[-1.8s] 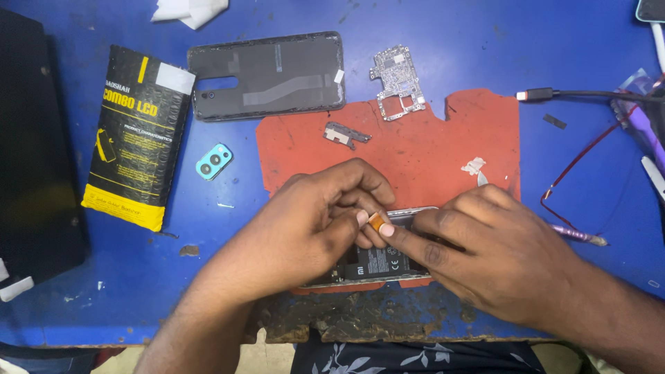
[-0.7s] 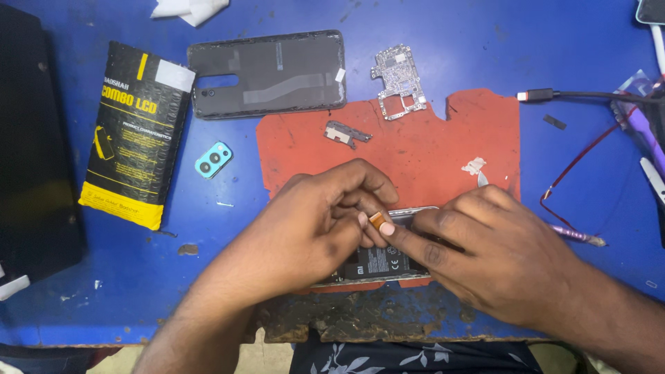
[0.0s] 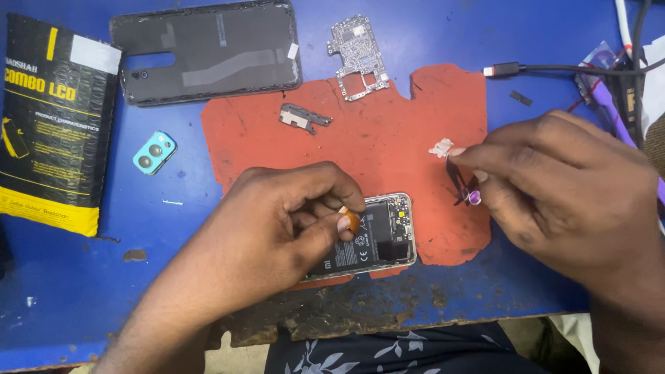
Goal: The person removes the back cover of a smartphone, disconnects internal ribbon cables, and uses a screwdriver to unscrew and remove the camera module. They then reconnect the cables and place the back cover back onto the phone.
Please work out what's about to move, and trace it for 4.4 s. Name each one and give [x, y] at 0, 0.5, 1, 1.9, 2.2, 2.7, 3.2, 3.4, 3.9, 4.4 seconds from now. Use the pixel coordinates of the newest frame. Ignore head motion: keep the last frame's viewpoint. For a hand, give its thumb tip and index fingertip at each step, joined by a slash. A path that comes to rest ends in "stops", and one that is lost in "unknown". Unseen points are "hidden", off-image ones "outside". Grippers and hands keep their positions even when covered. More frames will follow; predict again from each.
orange ribbon cable: [351, 219] [380, 232] [373, 229] [371, 228] [371, 228] [381, 228] stops
left hand: [339, 229]/[354, 212] [352, 249]/[375, 227] [362, 266]/[378, 240] [369, 272]/[381, 238] [351, 267]/[384, 236] [331, 272]/[343, 245] [334, 239]/[335, 231] [329, 274]/[345, 225] [347, 250]/[360, 225] [367, 246]/[368, 227]
right hand: [476, 162]/[463, 148] [480, 168]/[457, 150] [476, 178]/[460, 156] [463, 188]/[453, 167] [429, 243]/[419, 222] [423, 256]/[402, 231] [426, 257]/[407, 237] [420, 254]/[405, 231] [458, 203]/[439, 189] [464, 199]/[450, 184]

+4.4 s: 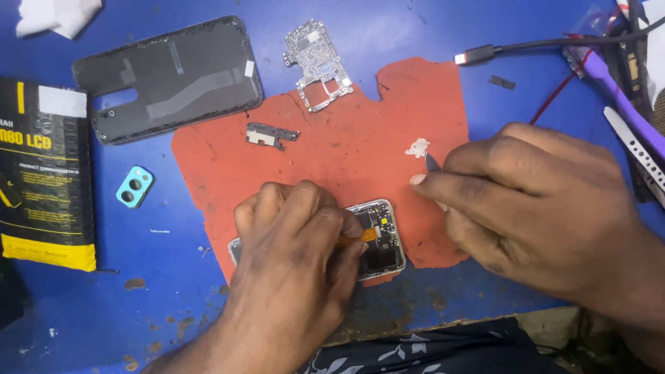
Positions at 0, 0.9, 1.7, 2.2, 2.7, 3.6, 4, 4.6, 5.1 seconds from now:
opened smartphone: [369, 244] [368, 236] [373, 215] [349, 221] [350, 228] [322, 214] [338, 147] [344, 152] [334, 152]
black charging cable: [478, 54] [478, 54] [486, 62] [420, 219] [403, 227] hidden hidden hidden hidden
left hand: [355, 254]/[352, 235] [367, 284]/[371, 249] [337, 262]/[351, 213] [318, 266]/[344, 215] [336, 288]/[345, 226] [305, 263]/[298, 201] [277, 185]/[255, 136] [293, 186]/[281, 145] [285, 179]/[268, 137]
right hand: [450, 196]/[430, 183] outside [513, 71]/[493, 42] [434, 224]/[435, 198] [436, 237]/[415, 207] [395, 223]/[369, 201] [417, 161]/[402, 140] [425, 168]/[406, 145] [419, 176]/[397, 150]

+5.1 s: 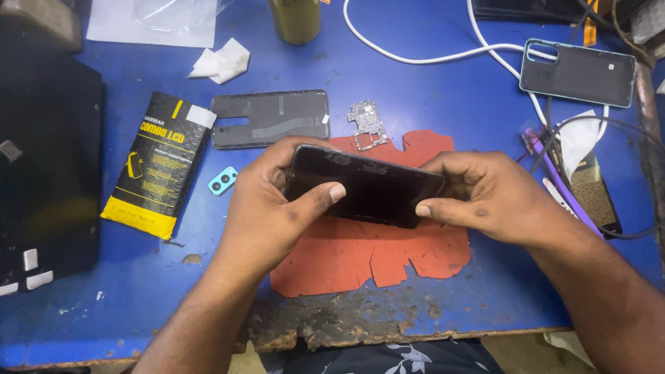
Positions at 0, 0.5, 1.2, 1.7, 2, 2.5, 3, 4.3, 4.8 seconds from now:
opened smartphone: [366, 187] [369, 186] [388, 187] [383, 178] [369, 177] [348, 219] [351, 213] [357, 215] [386, 225]
purple precision screwdriver: [488, 232] [488, 232] [488, 232] [488, 232] [488, 232] [480, 227] hidden [512, 220] [535, 193]
small steel scalpel blade: [440, 203] [440, 203] [440, 203] [440, 203] [440, 203] [440, 203] [440, 201] [508, 184] [508, 184]
left hand: [341, 188]/[336, 159] [337, 192]/[332, 167] [373, 256]/[348, 140] [373, 229]/[349, 124] [357, 224]/[325, 130] [347, 261]/[313, 195] [350, 254]/[322, 193] [345, 257]/[326, 199] [372, 266]/[356, 199]
right hand: [425, 210]/[410, 193] [426, 203]/[419, 183] [447, 189]/[468, 185] [444, 185]/[449, 165] [511, 222]/[506, 204] [493, 246]/[490, 228] [442, 220]/[452, 215] [546, 194]/[543, 176] [542, 220]/[547, 192]

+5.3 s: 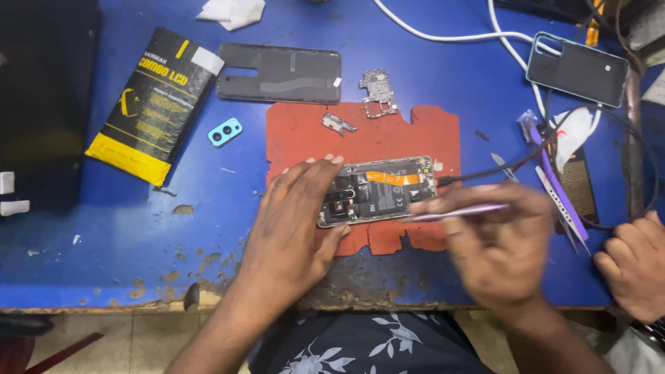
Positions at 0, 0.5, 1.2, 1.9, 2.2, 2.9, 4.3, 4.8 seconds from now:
purple precision screwdriver: [462, 212] [378, 215] [358, 222] [351, 211] [352, 215] [354, 216] [363, 216] [331, 211]
left hand: [343, 230]/[335, 159] [340, 229]/[329, 158] [340, 229]/[331, 160] [338, 232]/[332, 206] [338, 231]/[335, 207] [336, 231]/[333, 207] [342, 234]/[341, 209] [311, 229]/[303, 219]
right hand: [451, 218]/[487, 190] [385, 223]/[393, 197] [359, 242]/[349, 227] [377, 216]/[354, 205] [377, 222]/[356, 210] [381, 220]/[357, 204] [383, 224]/[380, 199] [348, 214]/[342, 189]

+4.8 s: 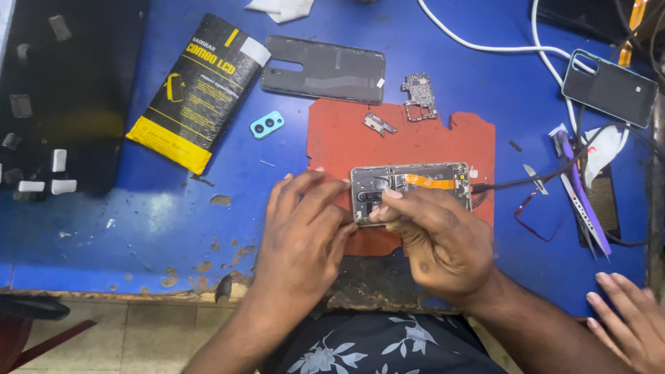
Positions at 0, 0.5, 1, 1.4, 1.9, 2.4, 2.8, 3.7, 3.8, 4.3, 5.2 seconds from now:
purple precision screwdriver: [376, 213] [359, 225] [356, 214] [357, 207] [359, 211] [363, 211] [375, 207] [364, 212] [357, 206] stops
left hand: [348, 230]/[343, 219] [349, 232]/[346, 217] [349, 228]/[352, 203] [352, 228]/[352, 200] [352, 225]/[350, 206] [351, 228]/[346, 212] [350, 225]/[346, 213] [351, 226]/[347, 212] [346, 230]/[346, 210] stops
right hand: [390, 217]/[393, 192] [370, 234]/[342, 232] [370, 236]/[352, 217] [391, 219]/[353, 207] [384, 221]/[353, 209] [390, 218]/[363, 206] [388, 211]/[390, 182] [383, 224]/[362, 213] [384, 210]/[355, 199] [369, 213]/[354, 186] [383, 208]/[351, 190]

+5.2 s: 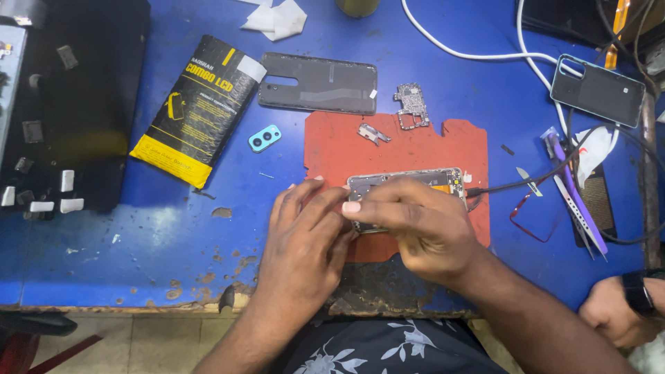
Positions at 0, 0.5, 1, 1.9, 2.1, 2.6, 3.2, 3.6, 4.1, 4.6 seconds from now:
purple precision screwdriver: [356, 215] [369, 220] [383, 206] [370, 210] [375, 206] [378, 205] [381, 201] [397, 187] [402, 184] [392, 186]
left hand: [348, 234]/[345, 216] [353, 230]/[343, 217] [352, 230]/[343, 222] [358, 95]/[350, 86] [354, 129]/[349, 121] [352, 160]/[354, 147] [359, 179]/[355, 172] [370, 206]/[371, 190] [349, 169]/[350, 163] [344, 163]/[347, 155]
right hand: [381, 217]/[348, 201] [387, 217]/[380, 198] [395, 208]/[391, 179] [398, 213]/[364, 205] [398, 209]/[371, 200] [415, 221]/[377, 191] [407, 217]/[387, 192] [423, 193]/[439, 163] [410, 190]/[415, 160] [394, 203]/[392, 176]

